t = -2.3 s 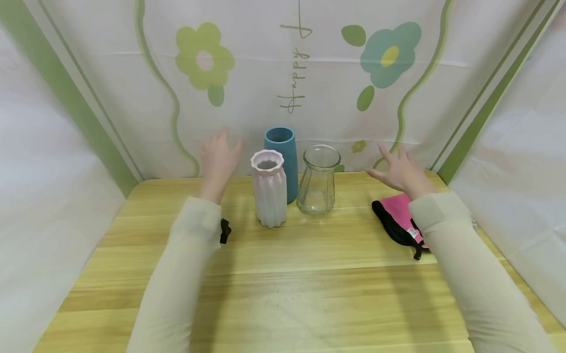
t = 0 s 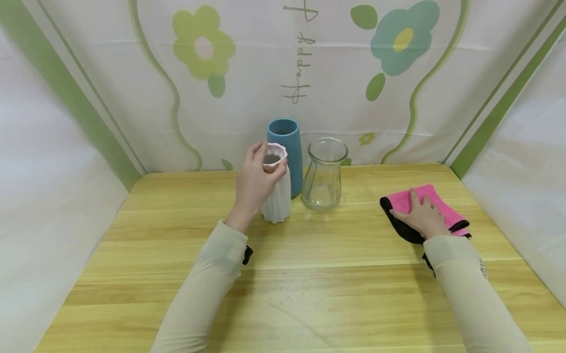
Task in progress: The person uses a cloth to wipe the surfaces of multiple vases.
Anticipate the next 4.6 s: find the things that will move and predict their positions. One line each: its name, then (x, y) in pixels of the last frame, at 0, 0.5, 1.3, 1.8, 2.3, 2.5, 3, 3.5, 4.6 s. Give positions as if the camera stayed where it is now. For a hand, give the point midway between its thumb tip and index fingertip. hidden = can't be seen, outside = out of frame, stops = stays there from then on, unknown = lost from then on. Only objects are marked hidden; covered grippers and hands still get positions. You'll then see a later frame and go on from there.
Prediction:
white and pink ribbed vase: (277, 185) (276, 185) (277, 185) (276, 185) (276, 186) (277, 187) (279, 189) (282, 191) (284, 195)
pink and black cloth: (423, 212) (423, 211) (426, 208) (412, 200) (392, 188) (385, 183) (357, 190) (329, 198) (305, 198)
left hand: (275, 151) (275, 151) (276, 152) (276, 152) (276, 153) (278, 153) (282, 156) (286, 159) (293, 164)
right hand: (405, 199) (404, 199) (408, 195) (406, 181) (395, 167) (391, 162) (359, 172) (328, 183) (303, 185)

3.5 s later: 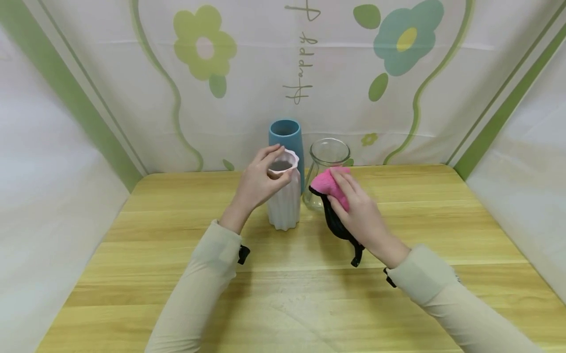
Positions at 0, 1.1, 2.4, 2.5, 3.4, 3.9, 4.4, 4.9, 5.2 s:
pink and black cloth: (333, 202) (311, 200) (310, 202) (310, 203) (312, 210) (312, 214) (315, 219) stops
right hand: (330, 184) (305, 186) (306, 193) (307, 194) (308, 205) (309, 213) (309, 218) (308, 225) (305, 222)

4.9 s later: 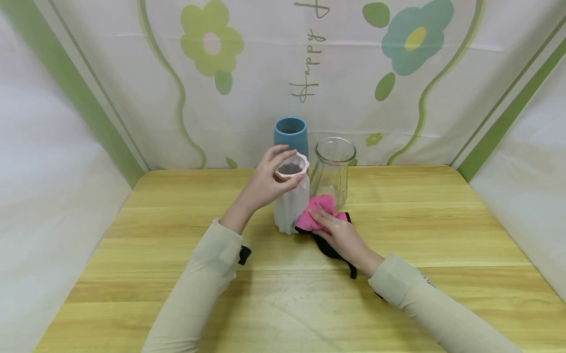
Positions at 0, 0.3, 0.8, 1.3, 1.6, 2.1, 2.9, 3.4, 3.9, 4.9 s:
white and pink ribbed vase: (291, 195) (289, 194) (285, 194) (283, 196) (282, 195) (283, 195) (283, 195) stops
pink and black cloth: (321, 223) (319, 221) (313, 214) (307, 194) (306, 196) (309, 206) (308, 206) (302, 190) (303, 207) (303, 198)
left hand: (300, 164) (296, 163) (292, 165) (292, 164) (294, 165) (295, 164) (293, 164) (291, 164) (291, 164) (288, 161)
right hand: (312, 224) (310, 221) (307, 208) (308, 183) (305, 189) (308, 203) (307, 199) (301, 183) (303, 201) (304, 188)

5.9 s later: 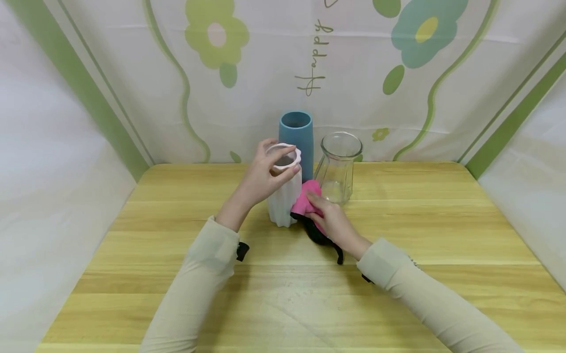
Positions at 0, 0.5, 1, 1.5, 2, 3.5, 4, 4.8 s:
pink and black cloth: (310, 210) (307, 205) (304, 187) (307, 205) (310, 210) (309, 209) (307, 181) (307, 205)
right hand: (306, 203) (303, 194) (304, 179) (304, 198) (304, 203) (304, 203) (306, 173) (302, 200)

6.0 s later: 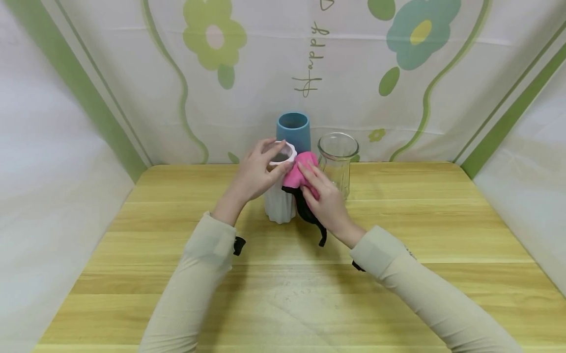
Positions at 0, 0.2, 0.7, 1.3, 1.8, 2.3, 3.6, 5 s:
pink and black cloth: (302, 185) (301, 190) (305, 208) (303, 184) (303, 199) (306, 210) (307, 210) (303, 206)
right hand: (300, 176) (299, 183) (300, 202) (303, 174) (301, 190) (299, 203) (300, 204) (298, 196)

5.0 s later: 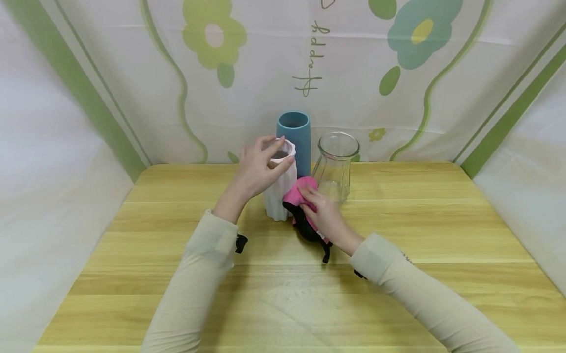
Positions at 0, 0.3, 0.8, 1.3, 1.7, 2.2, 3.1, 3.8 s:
pink and black cloth: (303, 206) (306, 212) (304, 194) (301, 192) (303, 205) (304, 196) (303, 207) (301, 186)
right hand: (298, 196) (298, 206) (301, 183) (298, 182) (298, 200) (301, 187) (299, 198) (302, 176)

